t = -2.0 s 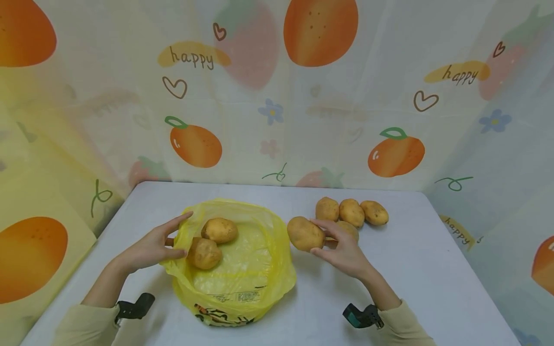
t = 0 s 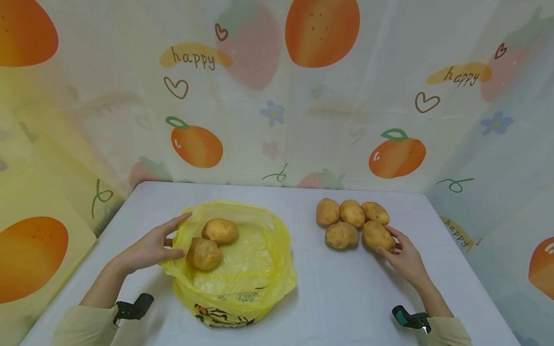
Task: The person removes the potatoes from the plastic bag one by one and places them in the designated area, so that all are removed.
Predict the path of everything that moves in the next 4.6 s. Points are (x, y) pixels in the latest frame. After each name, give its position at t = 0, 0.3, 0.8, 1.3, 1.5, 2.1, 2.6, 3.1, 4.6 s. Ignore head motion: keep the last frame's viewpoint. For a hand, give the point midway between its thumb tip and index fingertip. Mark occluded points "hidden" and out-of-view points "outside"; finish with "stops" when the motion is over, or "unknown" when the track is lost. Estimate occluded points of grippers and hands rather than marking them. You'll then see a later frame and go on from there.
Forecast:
right hand: (375, 237) (375, 238) (374, 237) (375, 235) (377, 234) (374, 228) (356, 225) (330, 220) (250, 210)

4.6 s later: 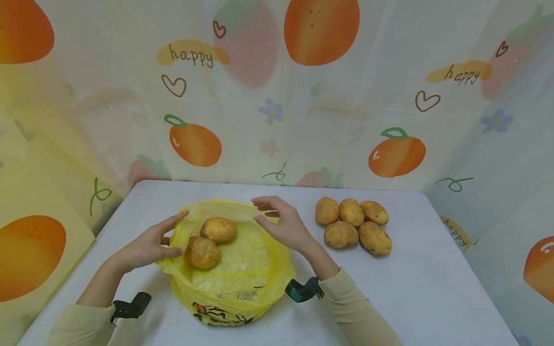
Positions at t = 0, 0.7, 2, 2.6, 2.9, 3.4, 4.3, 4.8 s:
right hand: (249, 209) (215, 218) (201, 243) (200, 246) (201, 248) (204, 248) (200, 253) (201, 254)

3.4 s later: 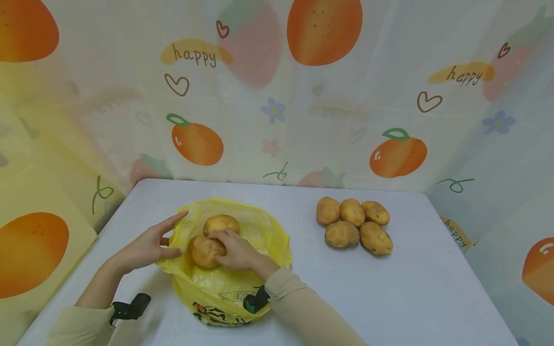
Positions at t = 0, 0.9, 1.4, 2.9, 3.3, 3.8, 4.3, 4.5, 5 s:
brownish yellow potato: (206, 252) (205, 256) (206, 256) (224, 236) (233, 231) (253, 228) (271, 232) (277, 234) (299, 239)
right hand: (206, 247) (202, 252) (202, 253) (221, 236) (229, 230) (250, 227) (268, 232) (275, 234) (297, 240)

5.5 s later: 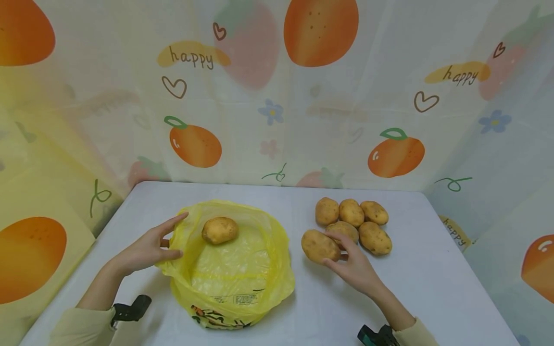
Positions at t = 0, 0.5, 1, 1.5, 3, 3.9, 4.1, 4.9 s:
brownish yellow potato: (320, 247) (332, 253) (338, 261) (339, 261) (342, 262) stops
right hand: (318, 246) (329, 252) (335, 256) (337, 255) (339, 259) (343, 248) (340, 245) (308, 234)

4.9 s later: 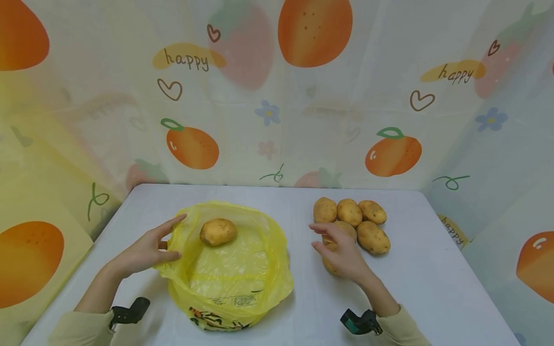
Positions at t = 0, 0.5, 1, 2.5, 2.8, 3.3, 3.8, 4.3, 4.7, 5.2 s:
right hand: (305, 235) (279, 229) (257, 222) (219, 226) (219, 227) (221, 228) (221, 228) (223, 229) (224, 232) (224, 234)

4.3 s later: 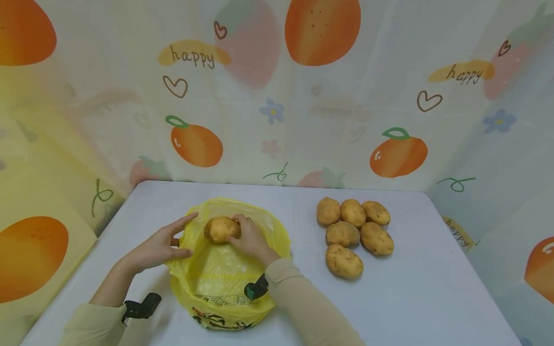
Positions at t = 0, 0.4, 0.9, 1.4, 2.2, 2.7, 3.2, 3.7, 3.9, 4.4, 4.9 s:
oval yellow potato: (222, 230) (223, 233) (223, 237) (221, 235) (220, 236) (222, 234) (225, 232) (229, 233) (234, 234) (261, 238) (287, 241)
right hand: (226, 227) (226, 230) (227, 233) (221, 231) (220, 232) (221, 230) (224, 228) (229, 230) (234, 231) (263, 236) (290, 241)

